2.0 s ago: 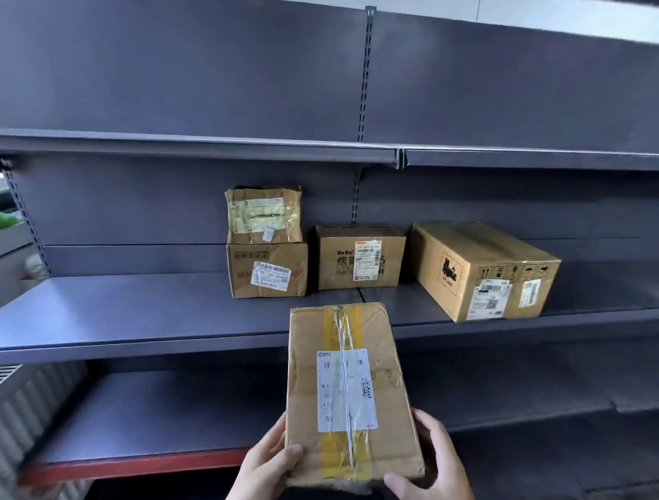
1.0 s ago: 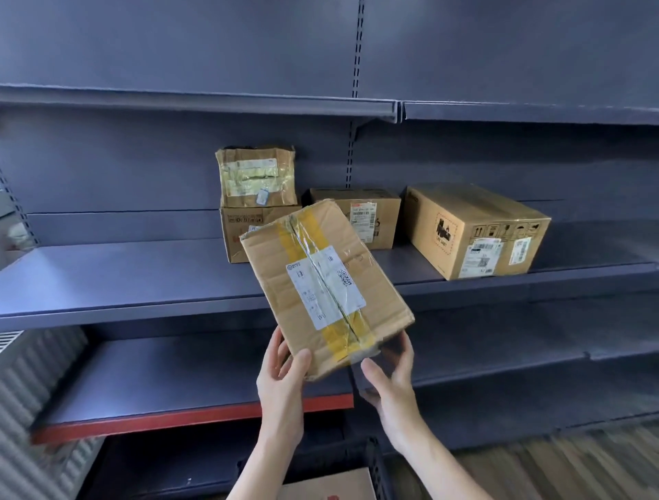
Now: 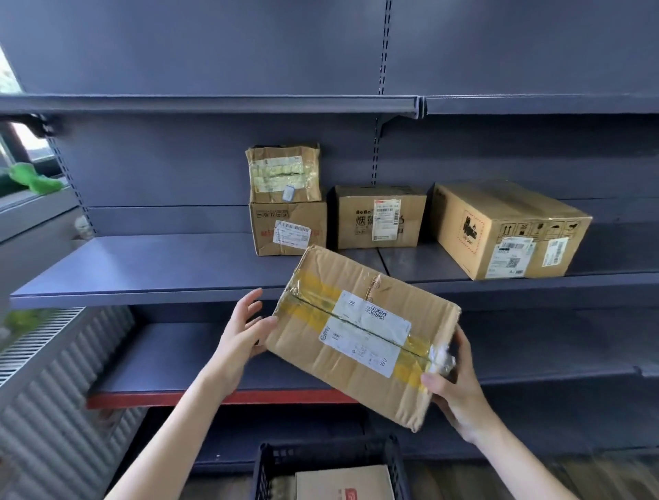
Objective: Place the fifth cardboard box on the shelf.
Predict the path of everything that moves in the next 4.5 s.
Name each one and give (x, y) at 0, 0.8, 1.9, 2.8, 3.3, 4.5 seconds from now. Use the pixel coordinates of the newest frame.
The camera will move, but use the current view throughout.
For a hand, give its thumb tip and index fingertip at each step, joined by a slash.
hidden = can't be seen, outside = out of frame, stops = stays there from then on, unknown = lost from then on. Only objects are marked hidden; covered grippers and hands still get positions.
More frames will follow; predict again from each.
cardboard box with yellow tape: (364, 333) (348, 325) (381, 271) (411, 170) (398, 163) (389, 165)
left hand: (277, 317)/(266, 286) (283, 358)/(278, 319) (322, 306)/(309, 265) (360, 202)/(351, 173) (354, 188)/(342, 162) (351, 188)/(335, 166)
right hand: (413, 384)/(437, 321) (410, 337)/(427, 297) (425, 318)/(445, 274) (436, 203)/(451, 175) (419, 191)/(431, 170) (412, 191)/(428, 165)

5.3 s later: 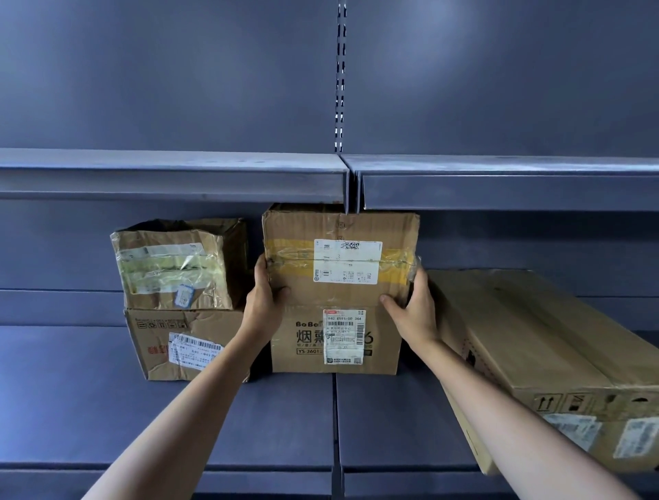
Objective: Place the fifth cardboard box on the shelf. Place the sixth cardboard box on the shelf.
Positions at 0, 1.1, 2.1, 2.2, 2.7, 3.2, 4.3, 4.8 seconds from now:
left hand: (284, 290)/(262, 254) (275, 328)/(246, 288) outside outside outside outside outside outside
right hand: (382, 297)/(409, 258) (383, 331)/(417, 292) outside outside outside outside outside outside

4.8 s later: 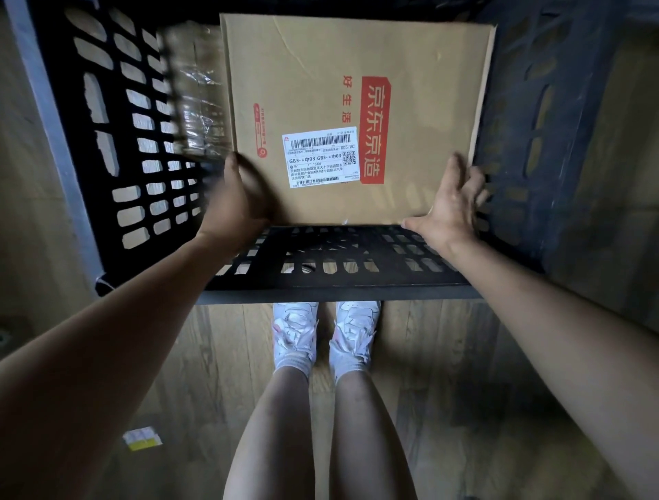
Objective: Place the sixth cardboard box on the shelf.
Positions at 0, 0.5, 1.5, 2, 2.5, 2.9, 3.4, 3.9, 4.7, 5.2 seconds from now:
flat cardboard box with red logo: (354, 122) (356, 125) (344, 75) hidden hidden hidden hidden hidden hidden hidden
left hand: (267, 221)/(226, 153) (267, 214)/(224, 151) (190, 269)/(75, 134) unknown
right hand: (402, 220)/(455, 152) (408, 212)/(472, 153) (437, 239)/(578, 141) unknown

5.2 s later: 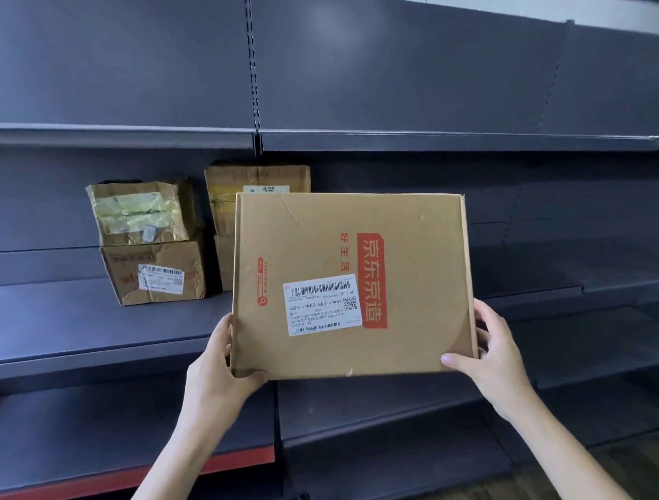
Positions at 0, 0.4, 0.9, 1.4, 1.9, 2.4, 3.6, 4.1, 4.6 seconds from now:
flat cardboard box with red logo: (353, 286) (336, 296) (387, 275) (447, 256) (430, 240) (426, 217) (425, 214) (428, 212) (437, 207)
left hand: (267, 373)/(237, 309) (258, 379)/(230, 317) (329, 372)/(295, 310) (390, 344)/(365, 283) (375, 312)/(342, 259) (366, 246)/(340, 212) (350, 198)/(344, 195) (378, 210)/(362, 198) (475, 221)/(456, 200)
right hand: (440, 359)/(461, 298) (418, 358)/(439, 303) (470, 323)/(480, 270) (516, 308)/(529, 258) (499, 284)/(505, 240) (491, 236)/(494, 210) (481, 204)/(495, 193) (458, 223)/(477, 200) (471, 223)/(477, 207)

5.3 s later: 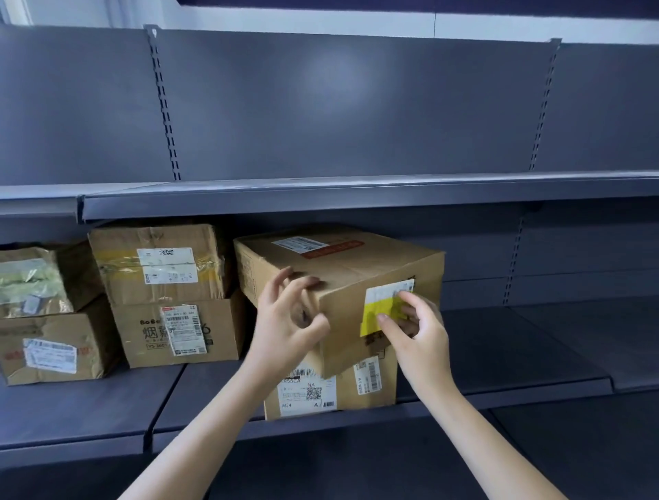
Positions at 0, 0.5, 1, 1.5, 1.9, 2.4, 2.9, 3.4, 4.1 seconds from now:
flat cardboard box with red logo: (342, 292) (304, 292) (304, 289) (340, 290) (336, 288) stops
left hand: (324, 318)/(324, 280) (215, 307)/(224, 274) (216, 307)/(225, 273) (251, 303)/(261, 272) (250, 300)/(260, 269) (250, 296)/(258, 266) (251, 294)/(259, 263) (245, 357)/(236, 318) outside/(40, 484)
right hand: (379, 314)/(394, 289) (377, 300)/(398, 270) (358, 299)/(385, 267) (394, 304)/(424, 272) (389, 300)/(417, 269) (381, 294)/(408, 266) (381, 295)/(408, 267) (378, 346)/(406, 311) outside/(263, 445)

